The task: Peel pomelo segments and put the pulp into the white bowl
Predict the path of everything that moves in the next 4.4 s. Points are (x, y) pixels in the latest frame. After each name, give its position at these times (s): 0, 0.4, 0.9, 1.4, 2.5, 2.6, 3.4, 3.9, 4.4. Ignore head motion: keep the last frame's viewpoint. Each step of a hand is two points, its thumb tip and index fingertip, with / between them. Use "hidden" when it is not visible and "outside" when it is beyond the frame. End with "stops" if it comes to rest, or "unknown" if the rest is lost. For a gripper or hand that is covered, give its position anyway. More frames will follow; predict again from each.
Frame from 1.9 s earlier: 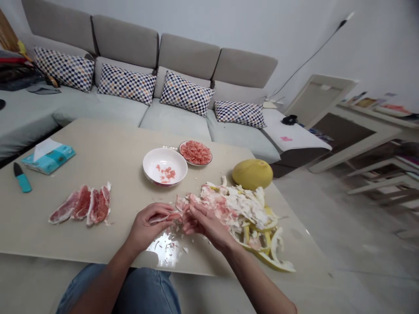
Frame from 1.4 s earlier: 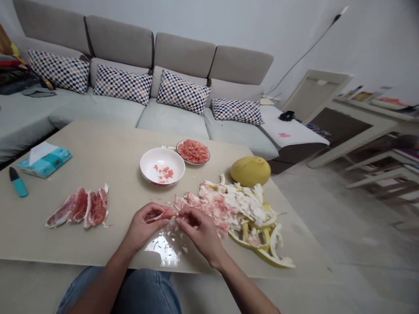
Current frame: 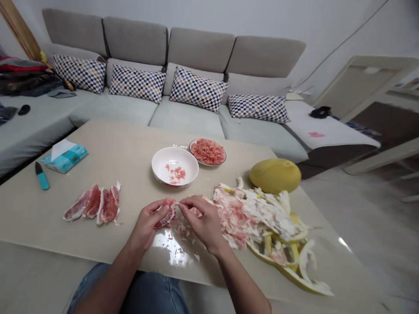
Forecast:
pink pomelo segment: (166, 214) (168, 210) (165, 212) (171, 212) (163, 206) stops
left hand: (171, 206)/(173, 201) (171, 205)/(173, 202) (169, 204)/(170, 200) (179, 215)/(176, 202) (175, 212)/(167, 198) (174, 211)/(167, 197) (179, 217)/(172, 198) stops
right hand: (182, 206)/(178, 207) (180, 216)/(174, 217) (194, 217)/(188, 209) (191, 219)/(189, 219) (179, 218)/(176, 216) (180, 218)/(176, 217) (181, 214)/(182, 216) (181, 214)/(181, 216) (177, 218)/(180, 218)

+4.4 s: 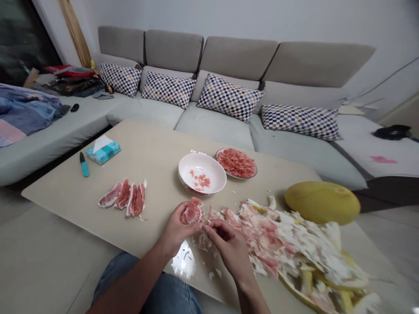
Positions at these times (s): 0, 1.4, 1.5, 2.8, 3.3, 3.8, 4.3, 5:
pink pomelo segment: (192, 212) (204, 220) (204, 222) (204, 225) (203, 225) (192, 210) (188, 214) (192, 185)
left hand: (207, 225)/(199, 204) (208, 222)/(210, 218) (210, 223)/(211, 219) (212, 233)/(212, 229) (210, 227)/(210, 225) (200, 215)/(192, 195) (205, 221)/(191, 207) (209, 188)/(198, 181)
right hand: (205, 226)/(206, 227) (213, 221)/(213, 212) (210, 222)/(210, 213) (218, 219)/(218, 226) (230, 216)/(223, 218) (210, 219)/(206, 213) (205, 222)/(202, 217) (216, 188)/(214, 184)

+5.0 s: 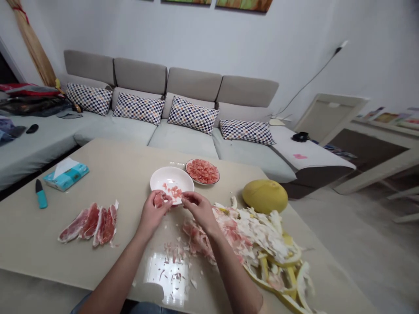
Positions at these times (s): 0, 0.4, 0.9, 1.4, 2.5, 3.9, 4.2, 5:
pink pomelo segment: (160, 200) (162, 208) (173, 229) (176, 227) (172, 228) (178, 227) (180, 229) (175, 228)
left hand: (174, 200)/(166, 195) (168, 189)/(172, 191) (175, 213)/(186, 215) (186, 229)/(189, 219) (171, 216)/(177, 214) (175, 227)/(182, 215) (175, 229)/(184, 219) (181, 234)/(177, 227)
right hand: (181, 199)/(180, 196) (185, 203)/(182, 198) (184, 221)/(180, 218) (183, 224)/(182, 220) (198, 211)/(196, 214) (182, 220)/(181, 223) (182, 222)/(180, 223) (182, 217)/(179, 220)

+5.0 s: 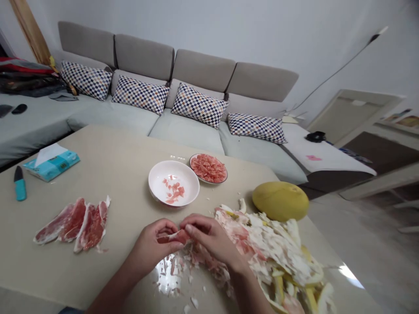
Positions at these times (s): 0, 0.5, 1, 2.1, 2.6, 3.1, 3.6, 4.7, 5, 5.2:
left hand: (182, 245)/(178, 236) (177, 227)/(170, 214) (176, 224)/(172, 217) (180, 239)/(174, 210) (180, 237)/(174, 209) (182, 240)/(176, 219) (183, 237)/(179, 219) (183, 244)/(178, 224) (186, 246)/(182, 224) (181, 233)/(179, 228)
right hand: (185, 224)/(180, 227) (193, 228)/(189, 236) (190, 234)/(187, 239) (183, 249)/(180, 256) (183, 240)/(181, 246) (186, 248)/(183, 252) (184, 242)/(184, 246) (181, 236)/(176, 235) (185, 236)/(180, 237) (183, 233)/(180, 236)

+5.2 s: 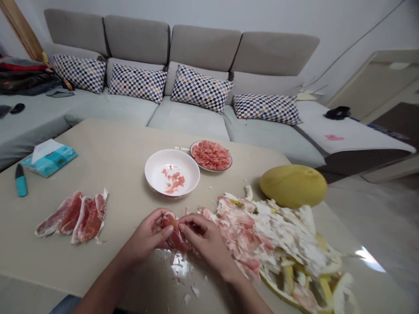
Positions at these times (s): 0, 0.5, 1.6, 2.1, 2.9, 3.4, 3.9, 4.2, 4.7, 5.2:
pink pomelo segment: (173, 232) (168, 227) (173, 241) (182, 226) (180, 235) (172, 235) (161, 248) (163, 259) (161, 258) (159, 257)
left hand: (175, 224)/(175, 219) (174, 223)/(169, 218) (173, 231)/(180, 236) (172, 228)/(178, 232) (183, 231)/(185, 223) (183, 241)/(183, 232) (173, 219)/(179, 219) (186, 238)/(184, 224) (184, 235)/(186, 229) (179, 230)/(184, 229)
right hand: (180, 224)/(176, 226) (177, 228)/(177, 234) (179, 232)/(177, 236) (197, 206)/(196, 210) (197, 211)/(195, 217) (214, 207)/(213, 213) (201, 213)/(198, 222) (191, 218)/(189, 224) (197, 219)/(195, 220) (202, 213)/(201, 214)

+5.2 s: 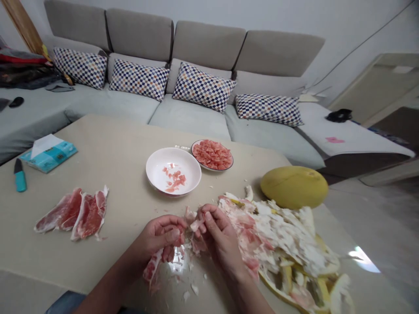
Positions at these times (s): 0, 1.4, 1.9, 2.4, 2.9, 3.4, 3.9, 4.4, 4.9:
pink pomelo segment: (160, 256) (162, 253) (161, 209) (160, 197) (160, 199) (159, 200) (160, 201) stops
left hand: (181, 229)/(186, 228) (181, 223)/(189, 215) (172, 178)/(173, 188) (169, 167)/(168, 173) (172, 173)/(170, 170) (171, 174)/(169, 171) (173, 175)/(170, 174) (176, 177)/(173, 176) (178, 174)/(175, 176)
right hand: (204, 213)/(202, 213) (182, 221)/(178, 219) (177, 174)/(174, 179) (180, 168)/(178, 171) (185, 167)/(183, 168) (182, 171)/(179, 166) (183, 171)/(181, 166) (177, 176)/(172, 177) (179, 176)/(176, 178)

